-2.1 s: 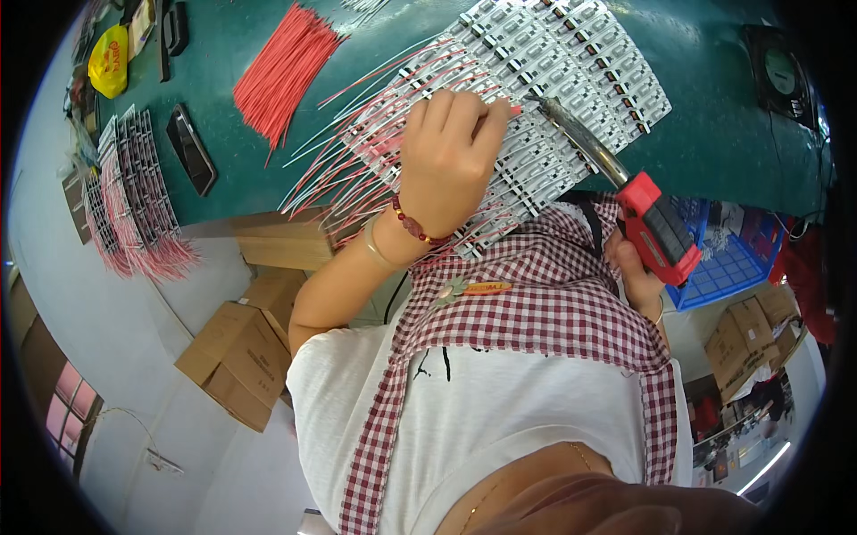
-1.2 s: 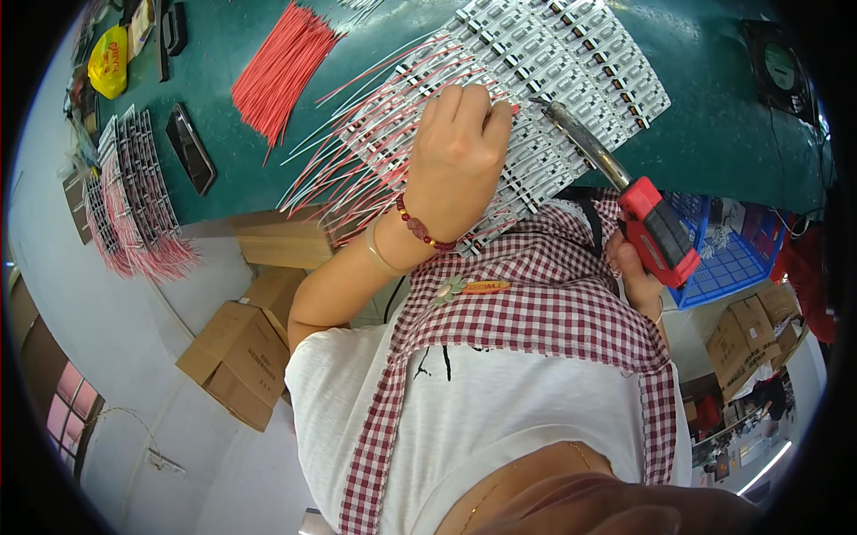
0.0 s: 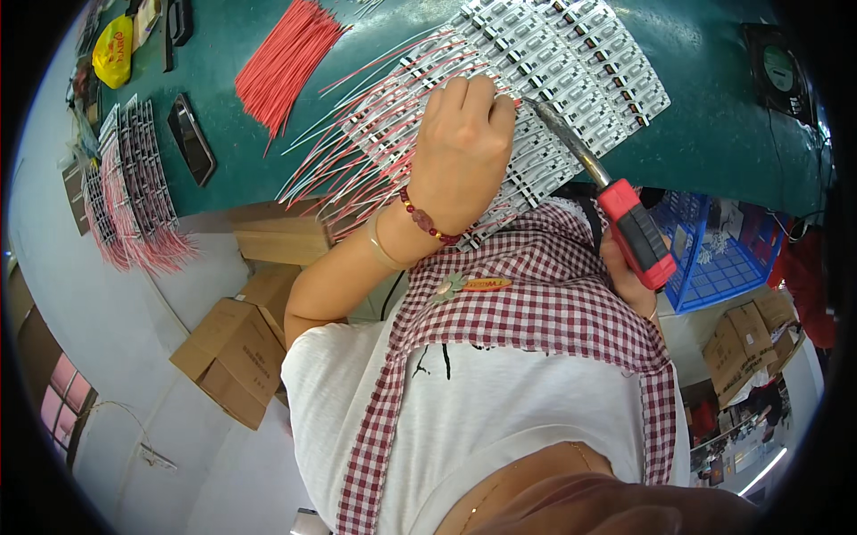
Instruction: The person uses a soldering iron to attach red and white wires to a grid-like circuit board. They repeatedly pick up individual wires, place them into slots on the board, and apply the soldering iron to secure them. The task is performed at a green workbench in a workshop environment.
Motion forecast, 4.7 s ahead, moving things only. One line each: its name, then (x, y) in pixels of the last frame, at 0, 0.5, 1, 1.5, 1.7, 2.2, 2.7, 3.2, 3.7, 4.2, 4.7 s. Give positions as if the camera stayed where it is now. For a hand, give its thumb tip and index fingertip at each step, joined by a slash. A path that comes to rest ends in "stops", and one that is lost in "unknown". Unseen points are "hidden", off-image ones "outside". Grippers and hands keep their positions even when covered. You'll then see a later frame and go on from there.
red and black soldering gun: (628, 219) (669, 219) (671, 214) (666, 208) (654, 169) (632, 152) (644, 143) (646, 159) (690, 174) (659, 221) (645, 221)
small bunch of red wires: (494, 107) (494, 104) (363, 124) (495, 136) (533, 189) (564, 175) (568, 186) (575, 182) (542, 150) (508, 120) (503, 119)
left hand: (499, 118)/(508, 102) (497, 117)/(505, 104) (377, 128)/(382, 117) (512, 134)/(510, 129) (552, 188)/(550, 185) (578, 187)/(575, 175) (571, 188)/(572, 182) (583, 195)/(582, 187) (519, 154)/(526, 147) (507, 131)/(524, 120) (508, 127)/(523, 118)
right hand: (599, 246)/(609, 220) (626, 241)/(626, 225) (626, 236)/(624, 226) (626, 237)/(630, 201) (593, 215)/(609, 168) (584, 186)/(602, 168) (597, 186)/(604, 153) (593, 190)/(603, 175) (650, 198)/(655, 156) (627, 243)/(627, 226) (608, 243)/(612, 229)

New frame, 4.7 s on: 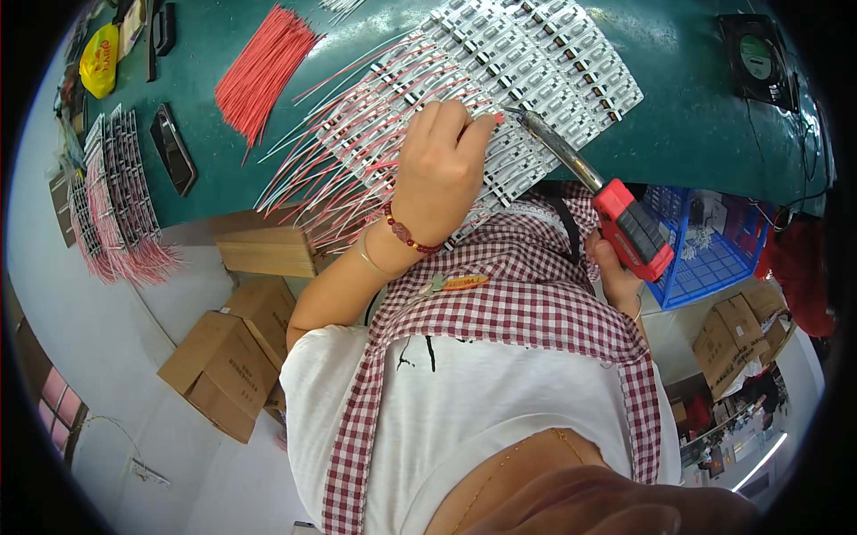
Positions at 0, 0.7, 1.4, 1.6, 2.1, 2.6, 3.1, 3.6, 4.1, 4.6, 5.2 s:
red and black soldering gun: (624, 219) (634, 230) (621, 239) (630, 243) (621, 246) (626, 250) (626, 249) (626, 253) (619, 256) (616, 255) (631, 260)
small bunch of red wires: (474, 123) (474, 120) (482, 128) (482, 127) (485, 141) (487, 138) (488, 138) (493, 144) stops
left hand: (480, 131)/(494, 121) (480, 128)/(493, 120) (491, 137)/(500, 131) (490, 135)/(501, 130) (495, 147)/(507, 138) (496, 145)/(509, 138) (495, 151)/(508, 138) (499, 149)/(510, 142) (506, 152)/(515, 147) stops
right hand: (587, 243)/(590, 229) (590, 250)/(596, 236) (583, 259)/(591, 246) (587, 260)/(595, 246) (583, 266)/(589, 254) (586, 265)/(592, 253) (587, 265)/(595, 250) (588, 269)/(594, 258) (583, 270)/(590, 257) (583, 269)/(592, 255) (590, 270)/(599, 257)

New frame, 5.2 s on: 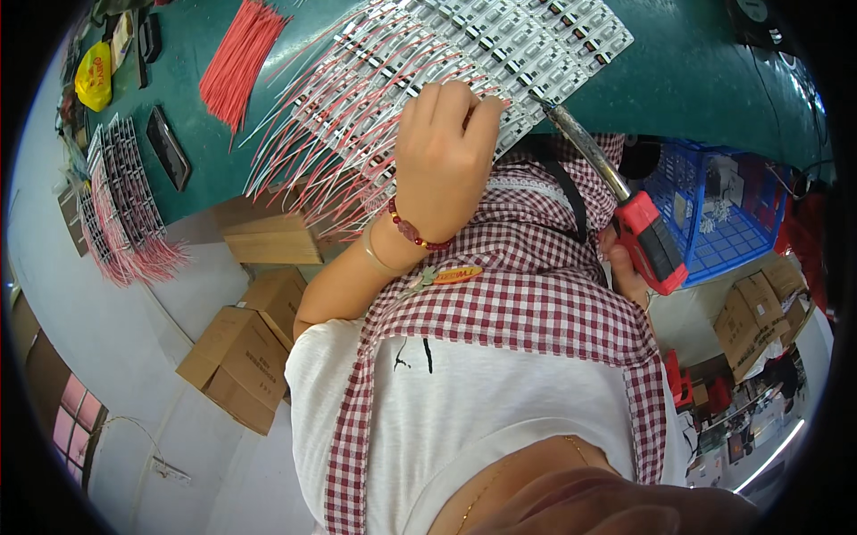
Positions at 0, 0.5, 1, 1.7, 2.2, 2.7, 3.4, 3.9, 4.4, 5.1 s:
red and black soldering gun: (644, 229) (637, 230) (632, 230) (638, 232) (642, 236) (629, 232) (649, 224) (702, 70) (667, 110) (726, 125)
white grid circuit board: (465, 62) (465, 62) (465, 62) (465, 62) (465, 62) (465, 62) (465, 62) (443, 55) (417, 103) (408, 104)
small bunch of red wires: (479, 106) (493, 111) (492, 111) (491, 109) (488, 103) (498, 102) hidden hidden hidden hidden
left hand: (489, 115)/(496, 110) (504, 123)/(510, 119) (500, 122)/(507, 120) (501, 121)/(505, 119) (501, 118)/(501, 118) (507, 121)/(506, 118) (505, 129)/(499, 107) (472, 153)/(462, 128) (385, 44)/(372, 35) outside
right hand: (600, 241)/(609, 226) (598, 245)/(602, 234) (597, 247)/(602, 232) (597, 248)/(603, 233) (599, 248)/(605, 233) (599, 243)/(604, 229) (611, 236)/(612, 216) (689, 88)/(652, 53) (654, 130)/(617, 94) (712, 139)/(679, 102)

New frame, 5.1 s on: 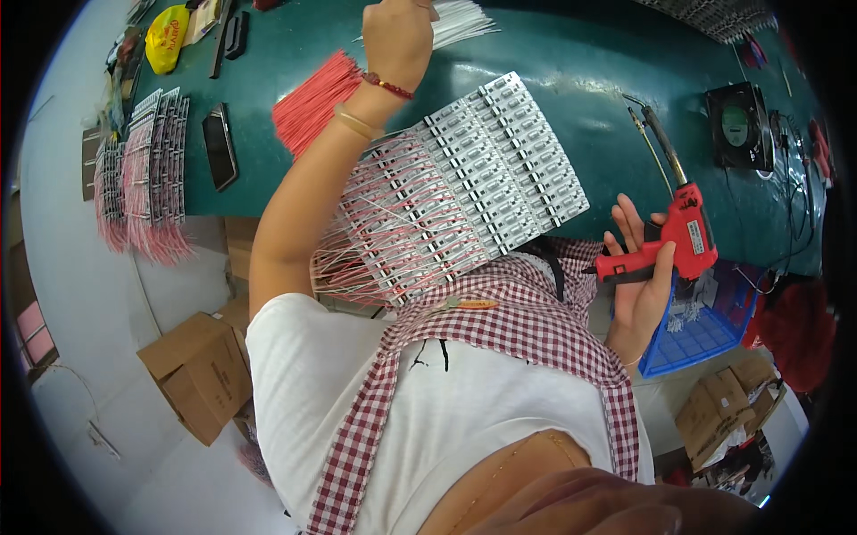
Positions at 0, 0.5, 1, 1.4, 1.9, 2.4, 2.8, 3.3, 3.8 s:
red and black soldering gun: (687, 229) (678, 221) (676, 222) (662, 218) (599, 181) (585, 188) (584, 193) (607, 197) (601, 205)
small bunch of white wires: hidden (419, 21) (419, 40) (399, 104) (407, 133) stops
left hand: outside (424, 26)/(436, 13) (455, 33)/(460, 17) (449, 94)/(448, 89) (441, 127)/(461, 109) (443, 129)/(462, 108) (444, 129)/(461, 109) (447, 127)/(461, 110) (454, 135)/(470, 117)
right hand: (674, 240)/(654, 213) (666, 236)/(643, 209) (666, 240)/(643, 212) (651, 244)/(629, 214) (575, 211)/(572, 215) (552, 224)/(565, 216) (549, 233)/(565, 224) (568, 231)/(576, 223) (567, 236)/(572, 236)

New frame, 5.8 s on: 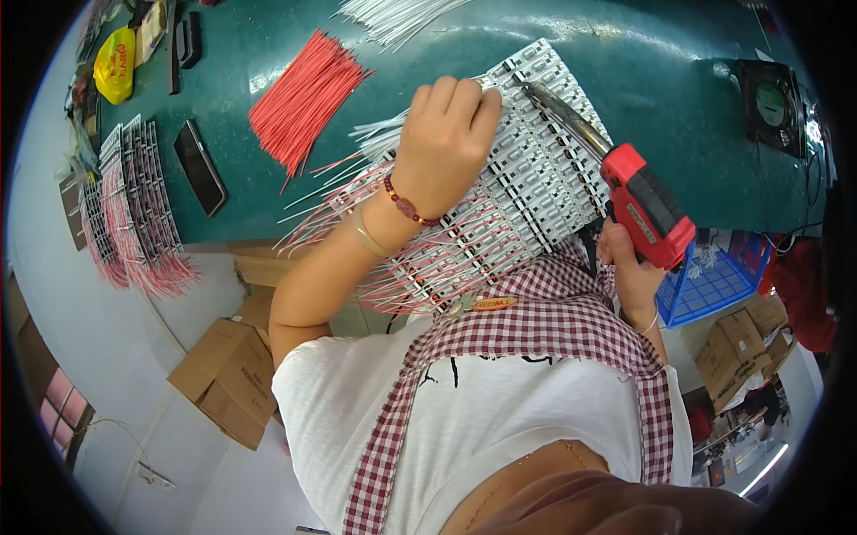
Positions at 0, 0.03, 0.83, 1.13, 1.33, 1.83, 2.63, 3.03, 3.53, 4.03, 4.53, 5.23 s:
red and black soldering gun: (640, 197) (638, 197) (641, 204) (638, 213) (631, 215) (649, 221) (653, 231) (640, 232) (646, 237) (640, 243) (643, 246) (647, 249)
small bunch of white wires: (422, 119) (424, 123) (426, 119) (435, 132) (437, 132) (437, 130) (442, 135) (451, 148) stops
left hand: (478, 114)/(491, 92) (481, 117)/(494, 96) (482, 118)/(493, 99) (491, 130)/(508, 110) (493, 130)/(508, 112) (496, 133)/(512, 113) (501, 138)/(516, 120) (506, 150)/(526, 130) (505, 149)/(523, 132) (513, 161)/(535, 142) stops
right hand: (602, 230)/(606, 223) (601, 231)/(605, 224) (603, 239)/(608, 220) (602, 243)/(607, 227) (597, 244)/(603, 225) (614, 247)/(622, 219) (620, 256)/(632, 219) (605, 263)/(606, 250) (609, 264)/(612, 245) (606, 271)/(608, 255) (604, 274)/(606, 262) (611, 275)/(613, 255)

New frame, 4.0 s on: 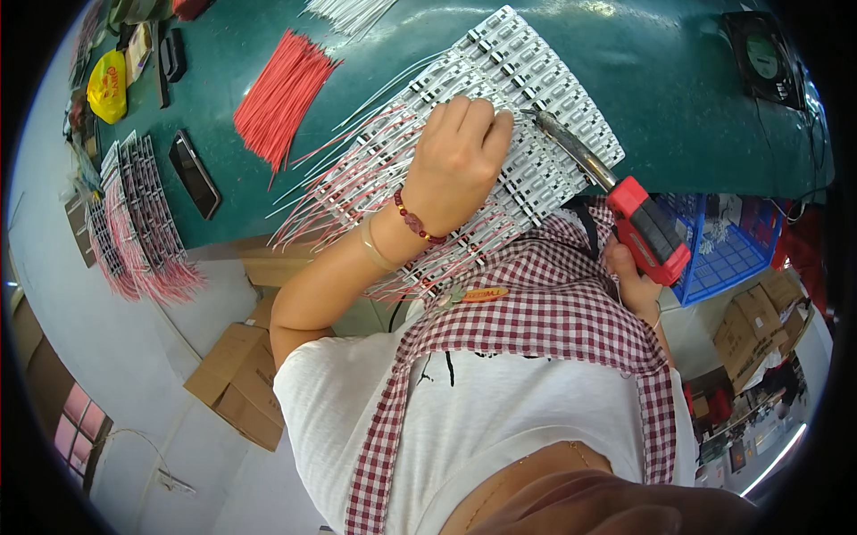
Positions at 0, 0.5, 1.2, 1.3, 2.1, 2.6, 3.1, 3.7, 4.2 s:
red and black soldering gun: (640, 219) (644, 222) (648, 225) (649, 226) (636, 232) (654, 236) (635, 230) (637, 229) (648, 234)

